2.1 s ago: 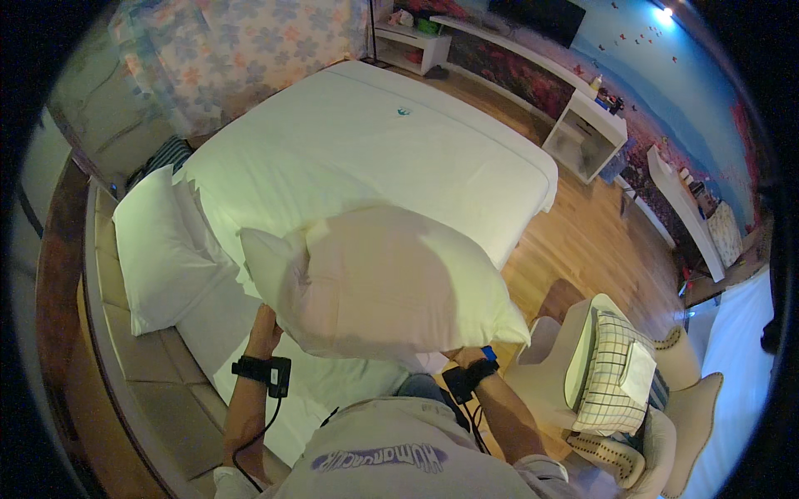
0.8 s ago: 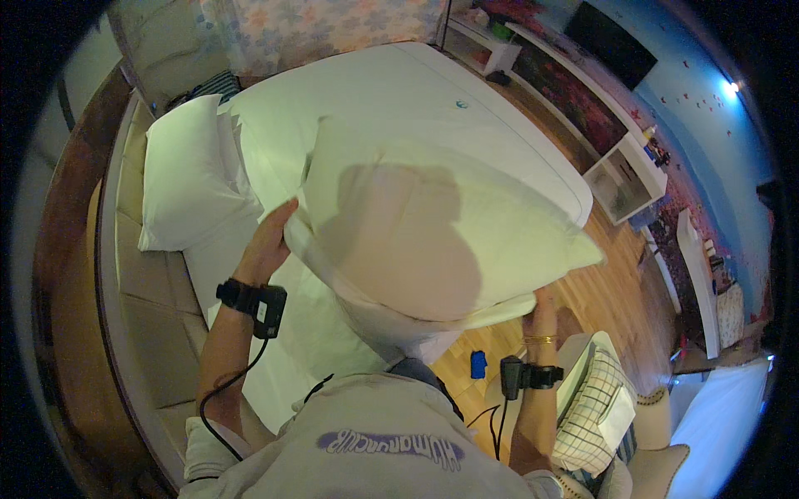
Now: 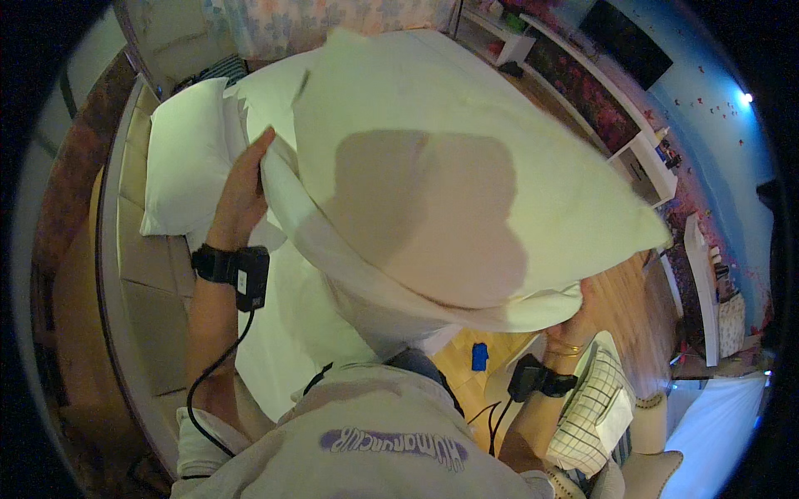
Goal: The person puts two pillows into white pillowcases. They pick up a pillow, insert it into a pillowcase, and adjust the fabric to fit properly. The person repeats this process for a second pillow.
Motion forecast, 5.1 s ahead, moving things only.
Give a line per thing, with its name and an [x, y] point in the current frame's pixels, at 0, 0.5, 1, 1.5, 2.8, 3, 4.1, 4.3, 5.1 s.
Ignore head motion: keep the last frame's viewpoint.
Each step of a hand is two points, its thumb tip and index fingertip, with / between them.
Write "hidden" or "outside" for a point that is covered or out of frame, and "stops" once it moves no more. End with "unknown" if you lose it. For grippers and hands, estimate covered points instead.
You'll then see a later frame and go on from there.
cream pillow: [449, 181] [441, 191] [432, 242] [410, 321] [395, 342] [394, 343] [385, 404] [381, 390] [435, 381]
white pillowcase: [393, 318] [398, 301] [361, 312] [383, 227] [413, 260] [412, 256] [406, 268] [409, 265] [413, 271]
left hand: [272, 143]/[291, 143] [291, 159]/[297, 140] [305, 222]/[313, 226] [291, 287]/[298, 285] [398, 259]/[399, 246] [386, 262]/[377, 249] [332, 370]/[341, 357] [335, 342]/[343, 329] [352, 338]/[334, 335]
right hand: [576, 282]/[560, 268] [566, 267]/[553, 258] [515, 306]/[508, 298] [532, 348]/[529, 335] [429, 268]/[441, 259] [436, 270]/[442, 265] [462, 379]/[451, 370] [456, 362]/[448, 356] [514, 325]/[511, 323]

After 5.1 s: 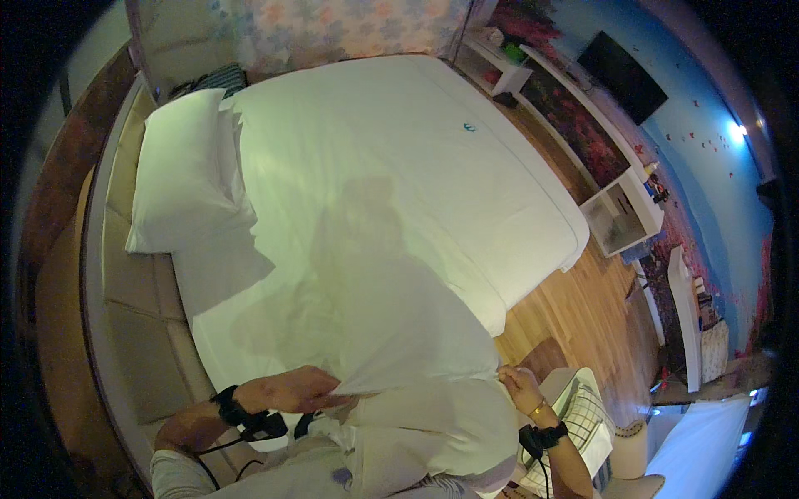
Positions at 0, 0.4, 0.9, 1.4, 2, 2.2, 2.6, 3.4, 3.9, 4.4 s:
cream pillow: [424, 430] [440, 407] [442, 396] [500, 405] [452, 411] [457, 419] [358, 317] [340, 317] stops
white pillowcase: [406, 324] [382, 297] [373, 303] [386, 292] [370, 307] [359, 310] [349, 306] [331, 302] [336, 299] [329, 295]
left hand: [346, 391]/[327, 386] [394, 366]/[379, 365] [435, 360]/[414, 361] [473, 338]/[457, 336] [431, 353]/[420, 357] [465, 387]/[453, 385] [438, 412]/[437, 408] [346, 346]/[349, 343] [277, 239]/[273, 236] [277, 243]/[275, 245]
right hand: [500, 375]/[497, 372] [499, 373]/[497, 356] [468, 429]/[482, 390] [543, 403]/[560, 385] [496, 450]/[496, 417] [487, 439]/[489, 413] [450, 418]/[449, 407] [314, 279]/[317, 278] [319, 281]/[325, 279] [292, 241]/[298, 236]

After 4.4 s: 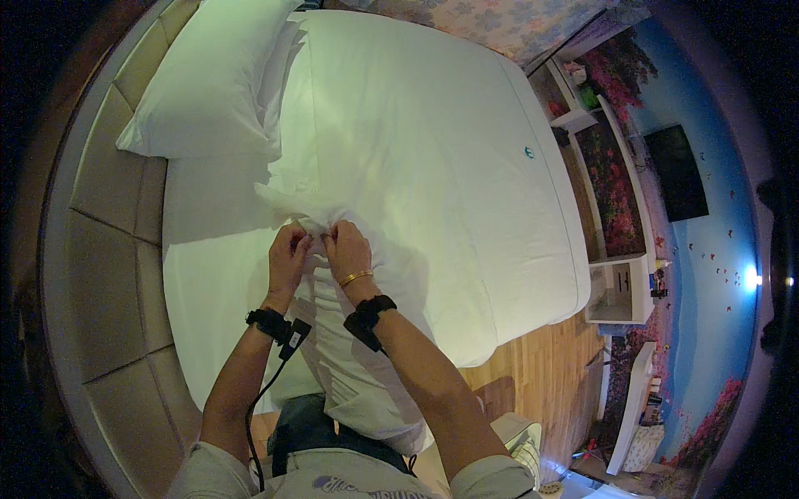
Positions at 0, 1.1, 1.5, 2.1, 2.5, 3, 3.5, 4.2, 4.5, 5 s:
cream pillow: [365, 349] [369, 366] [364, 360] [355, 350] [351, 340] [357, 336] [365, 349] [362, 352] [366, 365] [360, 362]
white pillowcase: [356, 324] [362, 343] [357, 338] [347, 324] [340, 313] [348, 312] [358, 327] [355, 334] [360, 345] [354, 342]
left hand: [308, 235]/[304, 236] [311, 250]/[313, 229] [316, 246]/[314, 231] [307, 229]/[305, 231] [291, 239]/[294, 244] [306, 239]/[301, 234] [304, 230]/[300, 213] [329, 248]/[337, 232] [334, 253]/[342, 245] [322, 229]/[326, 221]
right hand: [326, 237]/[336, 232] [337, 260]/[345, 256] [334, 250]/[345, 254] [323, 264]/[332, 262] [316, 230]/[327, 226] [330, 236]/[338, 236] [366, 262]/[371, 263] [363, 273]/[369, 279] [367, 285]/[374, 288] [358, 279]/[364, 284]

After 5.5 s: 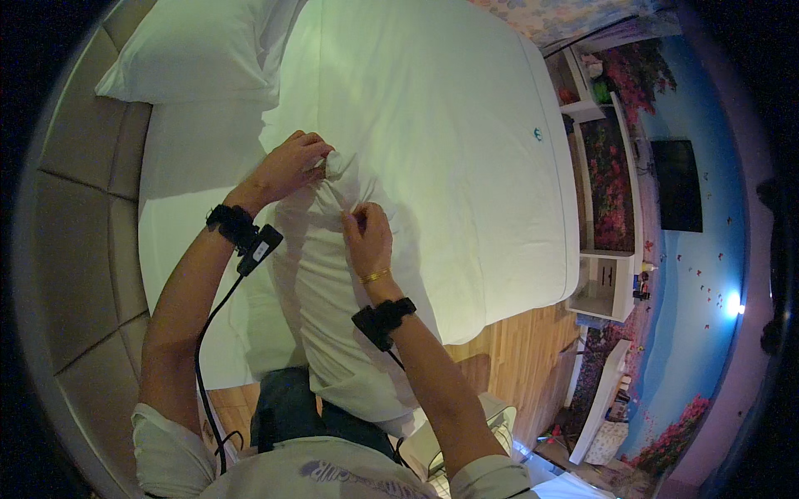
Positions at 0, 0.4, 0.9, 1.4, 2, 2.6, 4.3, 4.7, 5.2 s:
cream pillow: [347, 312] [350, 301] [349, 293] [361, 281] [362, 292] [368, 293] [393, 278] [354, 345] [331, 382]
white pillowcase: [342, 287] [343, 279] [346, 270] [356, 263] [360, 279] [364, 279] [413, 251] [407, 245] [402, 250]
left hand: [317, 172]/[328, 153] [302, 143]/[302, 132] [292, 134]/[289, 126] [290, 118]/[287, 115] [291, 100]/[288, 97] [297, 173]/[280, 146] [366, 335]/[386, 318] [386, 327]/[388, 321] [329, 335]/[336, 325]
right hand: [348, 217]/[357, 218] [345, 248]/[355, 247] [354, 293]/[358, 286] [319, 331]/[315, 312] [345, 423]/[344, 413] [413, 396]/[424, 382] [388, 364]/[397, 356] [387, 338]/[392, 344] [326, 365]/[326, 372]

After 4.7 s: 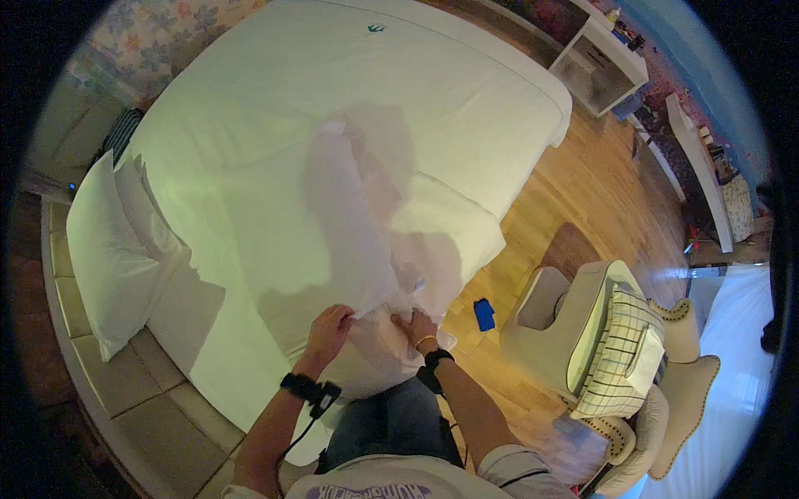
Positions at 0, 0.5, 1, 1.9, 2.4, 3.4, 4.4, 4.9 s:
cream pillow: [356, 349] [342, 396] [351, 410] [360, 490] [346, 463] [371, 438] [389, 418] [375, 345]
white pillowcase: [322, 243] [300, 261] [293, 263] [271, 337] [302, 338] [320, 310] [323, 313] [352, 430]
left hand: [349, 322]/[348, 315] [304, 365]/[299, 355] [304, 368]/[308, 354] [308, 465]/[305, 450] [277, 388]/[269, 381] [300, 388]/[300, 378] [313, 401]/[306, 379] [272, 338]/[261, 314]
right hand: [392, 317]/[413, 313] [330, 385]/[346, 387] [342, 359]/[343, 333] [387, 453]/[389, 437] [392, 461]/[393, 441] [427, 420]/[429, 402] [435, 397]/[442, 379] [459, 359]/[464, 337]

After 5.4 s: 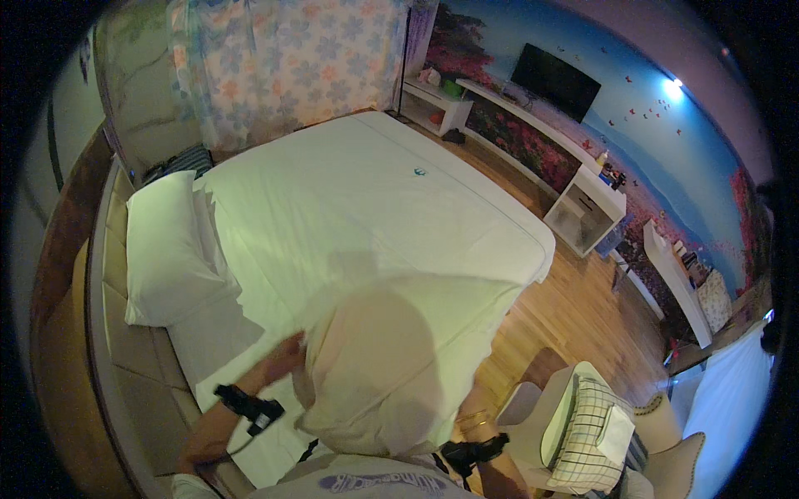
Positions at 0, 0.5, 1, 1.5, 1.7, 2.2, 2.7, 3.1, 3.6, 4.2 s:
cream pillow: [387, 362] [388, 344] [379, 317] [377, 317] [382, 328] [368, 362] [379, 364] [357, 363] [361, 382] [338, 411]
white pillowcase: [381, 447] [395, 429] [363, 415] [347, 419] [369, 415] [390, 428] [394, 447] [381, 440] [407, 423] [404, 420]
left hand: [310, 346]/[312, 333] [288, 337]/[295, 323] [256, 314]/[271, 313] [259, 317]/[259, 318] [270, 344]/[261, 341] [425, 303]/[419, 262] [406, 305]/[401, 282] [388, 305]/[384, 280] [380, 327]/[391, 300] [392, 375]/[390, 371]
right hand: [463, 363]/[464, 349] [477, 353]/[469, 340] [501, 317]/[481, 304] [501, 313]/[481, 305] [477, 330]/[466, 323] [420, 394]/[414, 399] [416, 413]/[414, 406] [395, 390]/[385, 375] [435, 383]/[432, 378] [398, 378]/[390, 362]

